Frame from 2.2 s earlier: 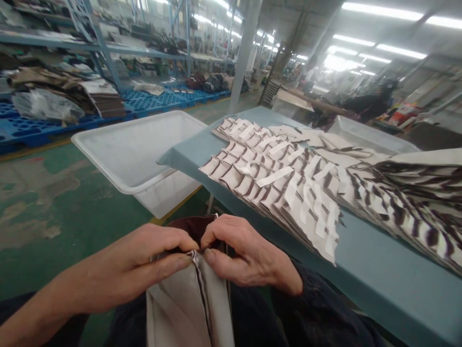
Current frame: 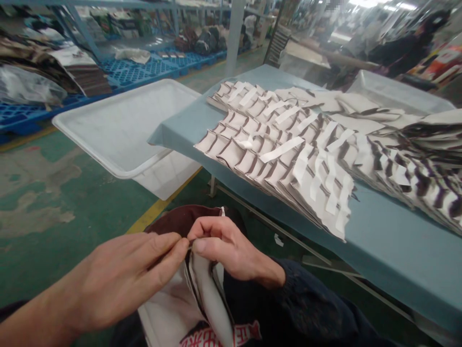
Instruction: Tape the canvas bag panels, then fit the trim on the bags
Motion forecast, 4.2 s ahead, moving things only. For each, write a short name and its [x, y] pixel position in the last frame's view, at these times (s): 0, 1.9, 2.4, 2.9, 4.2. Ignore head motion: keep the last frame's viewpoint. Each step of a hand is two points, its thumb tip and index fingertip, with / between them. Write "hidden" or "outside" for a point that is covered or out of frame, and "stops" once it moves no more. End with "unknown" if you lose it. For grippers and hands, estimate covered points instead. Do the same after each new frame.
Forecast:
cream canvas bag with brown lining: [189, 284] hidden [171, 290] [187, 281] [190, 293]

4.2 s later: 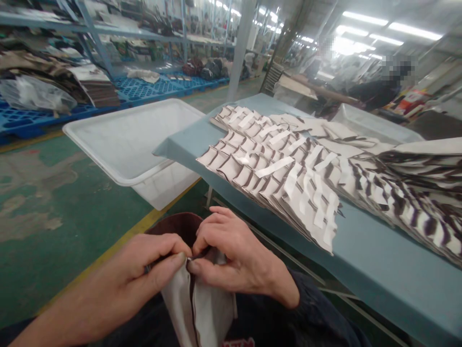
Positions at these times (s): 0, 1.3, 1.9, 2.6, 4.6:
cream canvas bag with brown lining: [193, 284] [182, 290] [181, 293] [180, 295] [180, 278]
left hand: [183, 253]/[179, 280] [176, 250]/[173, 260] [172, 256]/[164, 269] [160, 278]/[179, 279] [149, 230]/[145, 247]
right hand: [184, 265]/[197, 263] [189, 238]/[190, 252] [183, 252]/[185, 261] [182, 267]/[192, 273] [186, 284]/[221, 251]

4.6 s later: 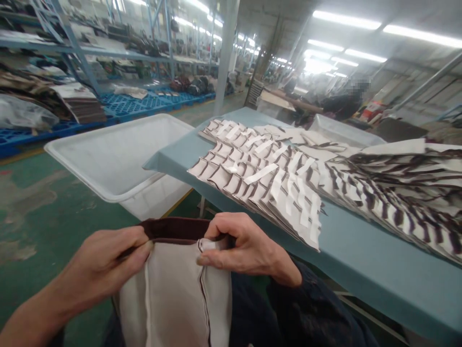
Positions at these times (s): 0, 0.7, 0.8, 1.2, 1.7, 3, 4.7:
cream canvas bag with brown lining: [177, 284] [192, 284] [194, 284] [197, 277] [197, 280] [179, 275] [184, 294]
left hand: [145, 243]/[141, 261] [186, 267]/[187, 282] [185, 266]/[185, 283] [189, 260]/[185, 283] [192, 255]/[182, 288] [165, 267]/[180, 265] unknown
right hand: [184, 282]/[215, 255] [174, 311]/[203, 269] [177, 314]/[201, 267] [187, 305]/[205, 264] [193, 270]/[204, 266] [185, 266]/[195, 267] [193, 279]/[191, 291]

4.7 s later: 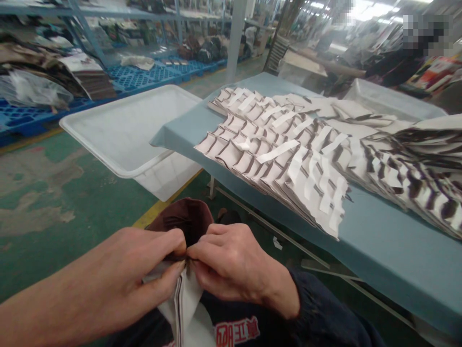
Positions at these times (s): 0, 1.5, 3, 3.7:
cream canvas bag with brown lining: [182, 275] [166, 280] [186, 244] [187, 249]
right hand: [192, 261]/[190, 272] [179, 263]/[207, 253] [199, 213]/[219, 218] [181, 230]/[183, 226]

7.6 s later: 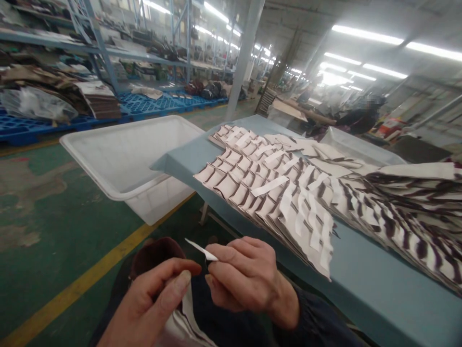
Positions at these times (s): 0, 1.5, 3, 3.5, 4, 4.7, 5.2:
cream canvas bag with brown lining: [167, 294] [174, 301] [167, 301] [165, 304] [161, 303] [159, 292] [163, 290]
white tape strip: [204, 252] [187, 266] [203, 306] [192, 292] [186, 290] [191, 287] [190, 298]
left hand: [189, 269]/[194, 278] [188, 272]/[185, 278] [173, 281]/[174, 311] [180, 281]/[172, 318] [172, 281]/[174, 307] [168, 289]/[173, 298] [165, 292]/[174, 292]
right hand: [208, 267]/[213, 282] [174, 269]/[182, 264] [187, 295]/[195, 310] [182, 285]/[188, 296] [177, 282]/[181, 291] [177, 280]/[182, 291] [175, 283]/[186, 292]

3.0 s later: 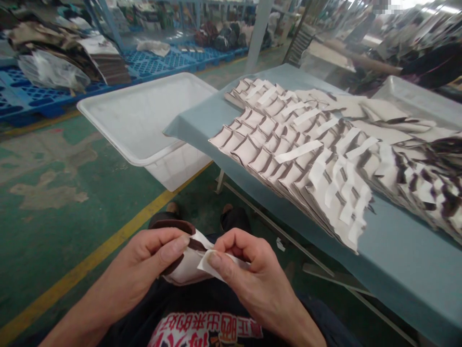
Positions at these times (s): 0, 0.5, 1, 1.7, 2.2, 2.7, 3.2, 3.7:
cream canvas bag with brown lining: [184, 256] [182, 259] [180, 258] [177, 248] [181, 246] [179, 261] [193, 277] [206, 288]
white tape strip: [220, 265] [209, 251] [203, 248] [208, 246] [208, 255] [206, 270] [220, 315] [195, 341]
left hand: [189, 240]/[193, 264] [196, 241]/[190, 270] [189, 239]/[192, 261] [185, 246]/[191, 254] [183, 248]/[192, 248] [185, 246]/[186, 261] [185, 247]/[191, 265] [180, 257]/[189, 264]
right hand: [204, 255]/[212, 267] [198, 244]/[205, 254] [193, 241]/[199, 249] [194, 239]/[199, 249] [192, 241]/[203, 250] [189, 240]/[198, 261] [212, 232]/[212, 225] [193, 272]/[217, 271]

